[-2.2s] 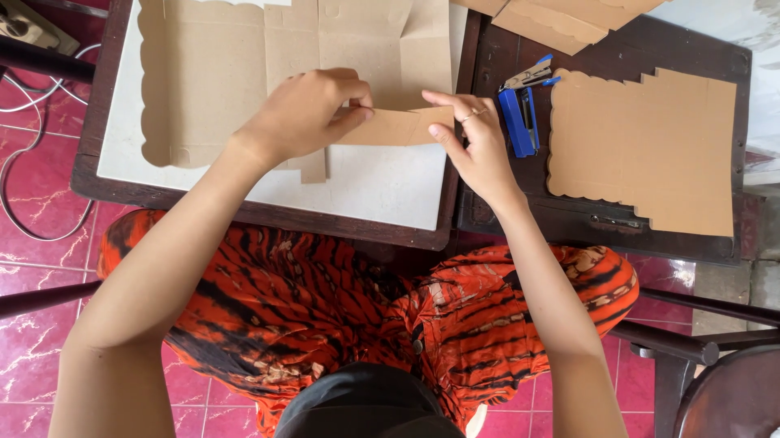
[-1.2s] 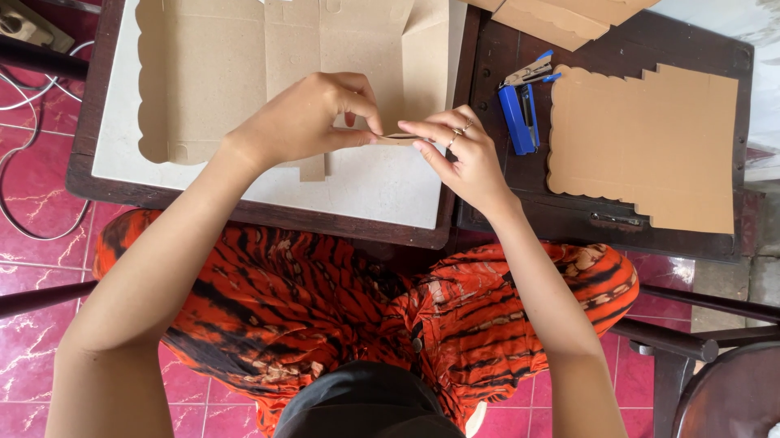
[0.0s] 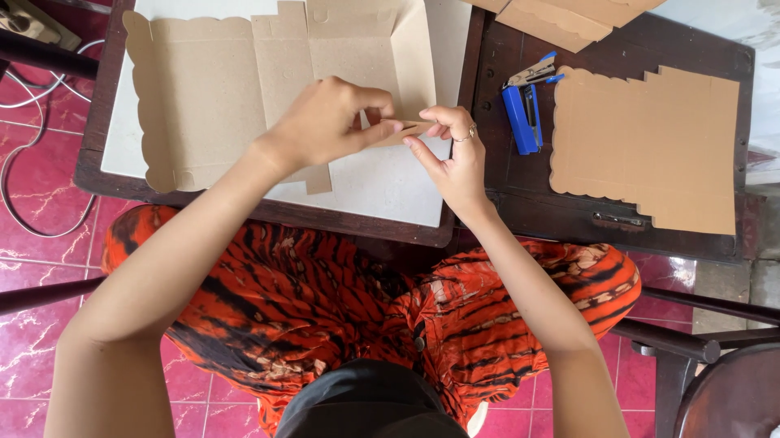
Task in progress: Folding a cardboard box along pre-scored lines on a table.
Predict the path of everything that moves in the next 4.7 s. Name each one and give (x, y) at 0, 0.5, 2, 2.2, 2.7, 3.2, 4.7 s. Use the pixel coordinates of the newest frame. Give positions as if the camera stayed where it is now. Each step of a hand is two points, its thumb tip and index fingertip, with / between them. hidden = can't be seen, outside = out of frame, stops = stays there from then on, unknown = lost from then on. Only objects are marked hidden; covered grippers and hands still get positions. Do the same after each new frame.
scalloped brown cardboard box blank: (285, 90) (282, 90) (294, 105) (295, 106) (291, 105) (292, 103) (284, 101)
left hand: (401, 126)/(383, 131) (390, 109)/(389, 120) (386, 115)/(378, 47) (386, 115)/(375, 47) (386, 113)/(378, 51) (382, 125)/(384, 61) (384, 204)/(390, 185)
right hand: (408, 137)/(425, 118) (410, 136)/(407, 139) (434, 125)/(447, 64) (434, 122)/(450, 64) (424, 124)/(436, 71) (412, 132)/(413, 79) (431, 82)/(430, 50)

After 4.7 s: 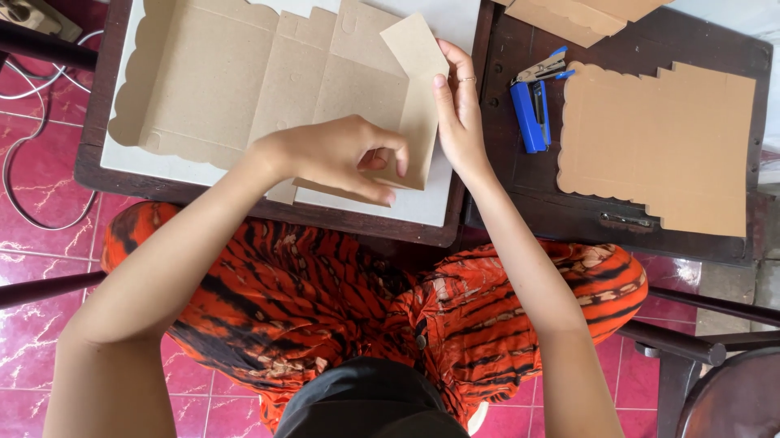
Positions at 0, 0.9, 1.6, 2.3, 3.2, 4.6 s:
scalloped brown cardboard box blank: (288, 96) (300, 87) (297, 82) (296, 83) (297, 84) (302, 88)
left hand: (389, 203)/(395, 184) (400, 93)/(394, 102) (407, 108)/(400, 115) (400, 107)/(391, 114) (395, 110)/(393, 109) (413, 119)/(410, 122)
right hand: (439, 78)/(438, 44) (414, 134)/(423, 109) (424, 129)/(421, 136) (422, 134)/(422, 149) (428, 131)/(422, 144) (430, 125)/(425, 142)

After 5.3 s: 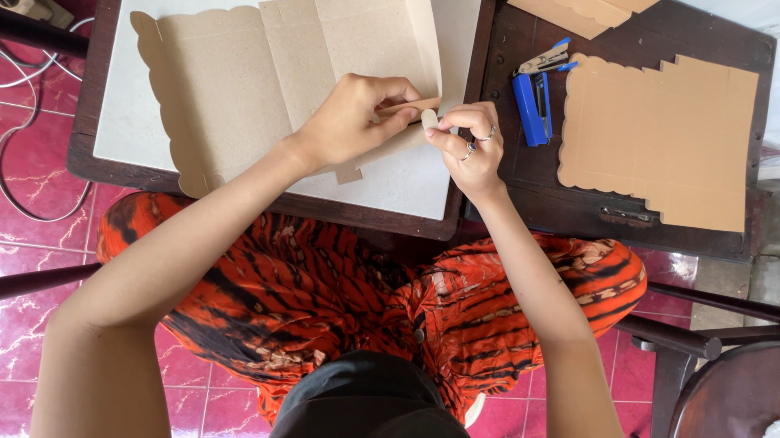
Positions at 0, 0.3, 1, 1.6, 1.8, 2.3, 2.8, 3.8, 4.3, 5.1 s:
scalloped brown cardboard box blank: (302, 78) (300, 76) (297, 75) (293, 74) (291, 75) (288, 75) (284, 84) (279, 83) (281, 82) (287, 79)
left hand: (417, 112)/(421, 116) (417, 114)/(423, 113) (417, 97)/(407, 124) (412, 97)/(410, 116) (414, 98)/(413, 118) (417, 103)/(417, 119) (419, 110)/(423, 118) (408, 126)/(423, 119) (410, 121)/(415, 124) (400, 132)/(404, 126)
right hand: (435, 117)/(427, 136) (433, 115)/(431, 134) (426, 118)/(423, 129) (422, 119)/(420, 130) (423, 119)/(419, 127) (419, 118)/(420, 131) (418, 113)/(425, 118) (427, 113)/(432, 124) (418, 116)/(428, 115) (405, 131)/(423, 130)

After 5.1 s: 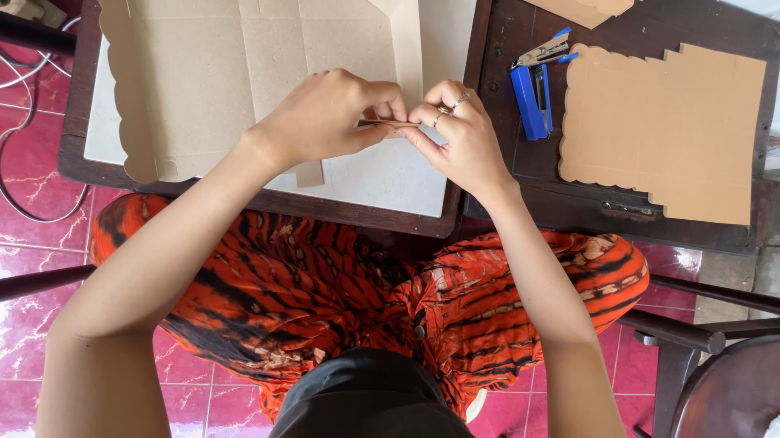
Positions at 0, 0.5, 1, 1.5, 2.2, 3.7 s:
scalloped brown cardboard box blank: (277, 75) (285, 92) (280, 98) (262, 123) (258, 126) (278, 128)
left hand: (393, 128)/(397, 122) (390, 179)/(397, 172) (366, 49)/(378, 24) (396, 82)/(390, 83) (379, 123)/(378, 123) (402, 100)/(390, 108)
right hand: (399, 127)/(417, 126) (425, 94)/(437, 55) (418, 79)/(413, 39) (428, 72)/(404, 82) (402, 98)/(407, 106) (410, 102)/(427, 113)

